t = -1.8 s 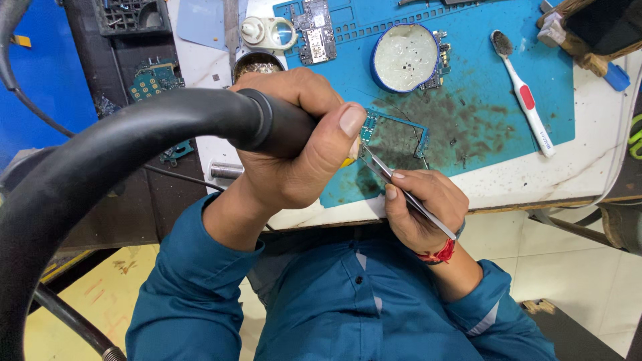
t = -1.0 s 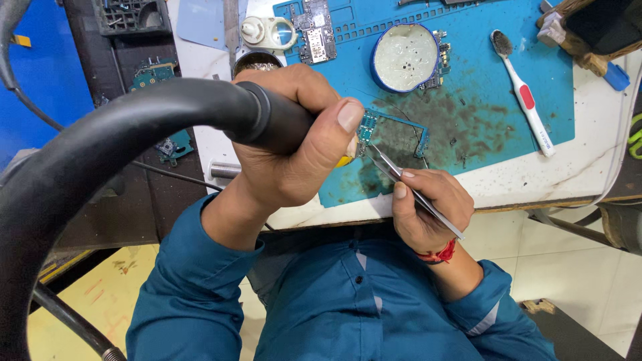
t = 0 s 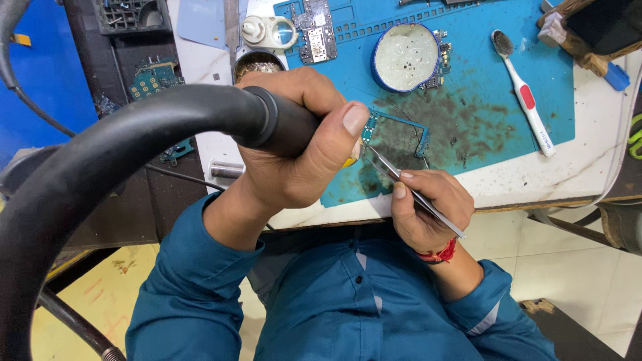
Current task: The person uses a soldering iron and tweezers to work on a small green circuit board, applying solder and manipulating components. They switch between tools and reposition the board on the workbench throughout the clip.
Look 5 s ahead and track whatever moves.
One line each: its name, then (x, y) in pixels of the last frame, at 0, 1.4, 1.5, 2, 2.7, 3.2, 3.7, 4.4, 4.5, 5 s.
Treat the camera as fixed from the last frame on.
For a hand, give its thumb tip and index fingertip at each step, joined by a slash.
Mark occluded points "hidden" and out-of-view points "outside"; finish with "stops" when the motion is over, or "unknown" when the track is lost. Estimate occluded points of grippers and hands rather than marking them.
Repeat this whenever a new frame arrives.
left hand: (358, 112)/(345, 135) (349, 97)/(341, 122) (352, 98)/(342, 122) stops

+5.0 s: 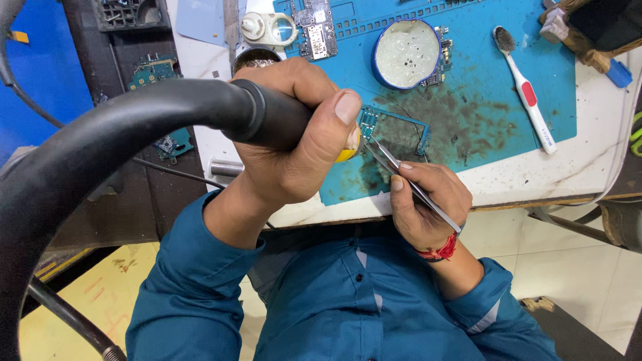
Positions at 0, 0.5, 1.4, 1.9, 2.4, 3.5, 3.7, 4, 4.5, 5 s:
black and yellow hot air gun: (289, 122) (289, 124) (294, 310) outside (35, 190) stops
metal tweezers: (413, 185) (413, 184) (437, 191) (429, 197) (430, 203) (300, 111) (280, 79) (253, 57) (298, 85) (294, 91)
left hand: (352, 100)/(340, 124) (353, 99)/(340, 126) outside/(233, 328) outside (96, 264)/(131, 211) (307, 188)/(295, 202) stops
right hand: (398, 174)/(405, 167) (399, 173)/(405, 166) (426, 186)/(434, 175) (413, 190)/(423, 181) (416, 197)/(425, 183) (280, 120)/(284, 99) (248, 86)/(251, 61) (235, 65)/(237, 46) (272, 91)/(278, 75) (263, 93)/(267, 73)

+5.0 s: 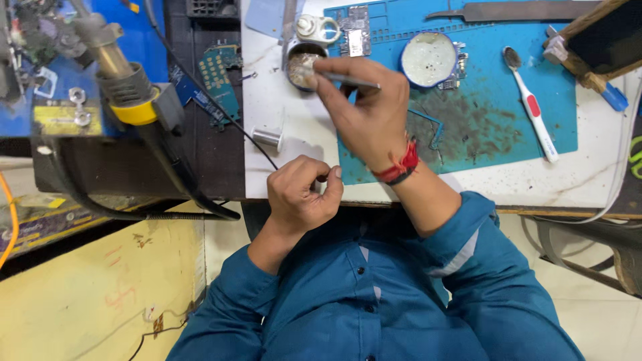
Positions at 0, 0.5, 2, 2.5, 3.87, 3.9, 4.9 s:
metal tweezers: (339, 77) (314, 42) (433, 194) (449, 178) (474, 98) (474, 98) (466, 92)
left hand: (336, 166)/(326, 176) (338, 167)/(327, 177) (370, 174)/(366, 167) (372, 175)/(365, 169) stops
right hand: (315, 76)/(321, 61) (297, 44)/(303, 35) (419, 184)/(429, 183) (439, 174)/(448, 169) (463, 97)/(476, 90) (463, 97)/(475, 89) (454, 90)/(466, 82)

